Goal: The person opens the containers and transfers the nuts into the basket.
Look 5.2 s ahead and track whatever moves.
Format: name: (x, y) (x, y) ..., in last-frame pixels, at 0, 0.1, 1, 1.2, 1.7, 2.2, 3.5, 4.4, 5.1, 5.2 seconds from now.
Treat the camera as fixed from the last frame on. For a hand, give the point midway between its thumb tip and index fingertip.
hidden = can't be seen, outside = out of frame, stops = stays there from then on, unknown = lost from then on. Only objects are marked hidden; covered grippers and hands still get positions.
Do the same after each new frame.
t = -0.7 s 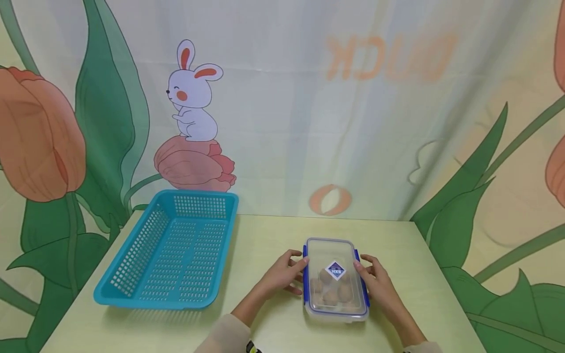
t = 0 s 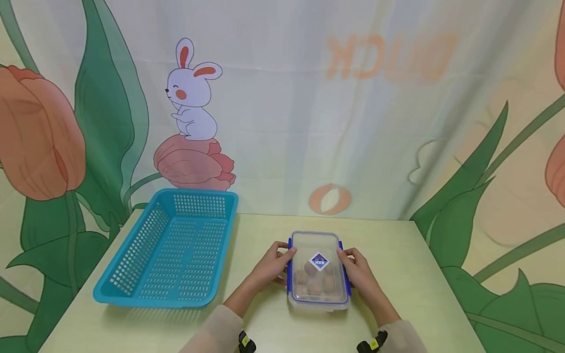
right hand: (335, 247) (332, 247) (333, 246) (335, 244) (335, 252) (335, 251) (331, 254) (332, 255) (340, 258) (339, 259)

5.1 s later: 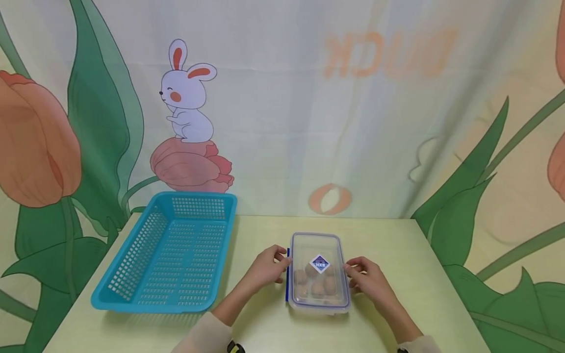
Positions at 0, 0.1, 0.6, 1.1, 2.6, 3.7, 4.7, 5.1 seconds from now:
clear plastic container with blue latch: (317, 277) (317, 277) (318, 276) (306, 272) stops
clear lid with blue rim: (318, 270) (318, 270) (318, 270) (307, 264) (326, 227) (361, 235) (391, 262) (398, 272)
left hand: (289, 250) (290, 252) (292, 255) (284, 250) (300, 212) (327, 225) (358, 253) (365, 264)
right hand: (341, 258) (339, 259) (338, 260) (328, 256) (351, 225) (380, 230) (405, 251) (408, 261)

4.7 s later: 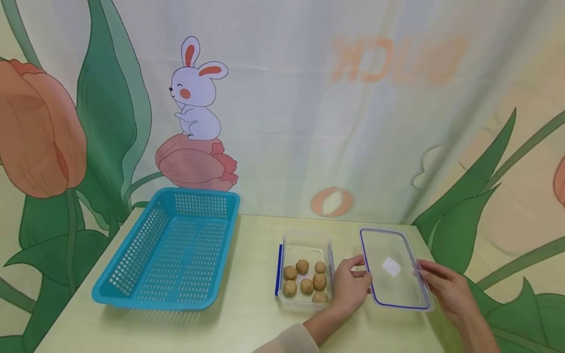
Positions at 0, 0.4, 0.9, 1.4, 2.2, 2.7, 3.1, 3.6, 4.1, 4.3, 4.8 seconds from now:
clear lid with blue rim: (393, 268) (399, 278) (394, 286) stops
left hand: (360, 258) (366, 268) (360, 278) (358, 282) (359, 281) (370, 286) (375, 283) (326, 245) (312, 246) (309, 250) (308, 254)
right hand: (406, 258) (408, 267) (407, 277) (403, 276) (404, 276) (405, 273) (397, 261) (355, 245) (334, 251) (331, 253) (328, 254)

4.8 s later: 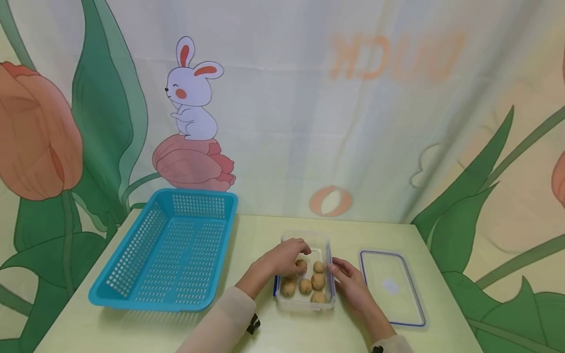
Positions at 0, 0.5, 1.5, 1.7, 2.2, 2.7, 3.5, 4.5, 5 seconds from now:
walnut: (301, 266) (301, 266) (306, 256) (301, 252) (259, 242) (206, 226) (207, 240) (190, 220) (190, 220)
left hand: (306, 254) (304, 257) (307, 249) (302, 247) (264, 237) (214, 222) (215, 235) (212, 230) (222, 227)

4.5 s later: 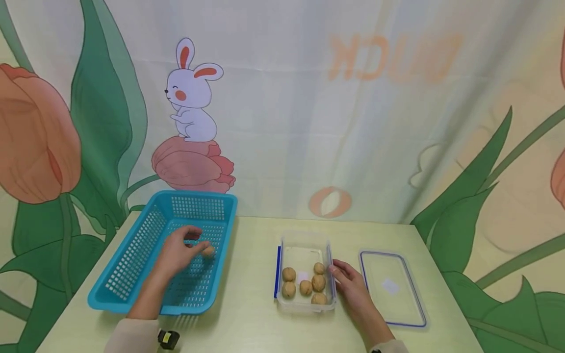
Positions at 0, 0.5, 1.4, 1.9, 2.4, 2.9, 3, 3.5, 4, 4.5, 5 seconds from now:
left hand: (212, 232) (222, 228) (303, 247) (321, 250) (322, 256) (321, 257) (321, 258) (321, 262) (319, 264) (319, 261) (319, 255)

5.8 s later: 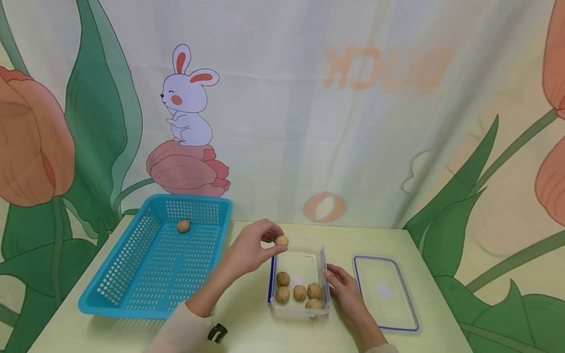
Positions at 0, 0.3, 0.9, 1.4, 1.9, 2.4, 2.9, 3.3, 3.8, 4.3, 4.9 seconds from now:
small walnut: (282, 241) (248, 231) (208, 233) (204, 241) (204, 241) (203, 241) (206, 253) stops
left hand: (285, 238) (255, 228) (215, 228) (212, 234) (211, 234) (211, 234) (213, 231) (245, 231) (293, 248) (312, 276) (316, 281)

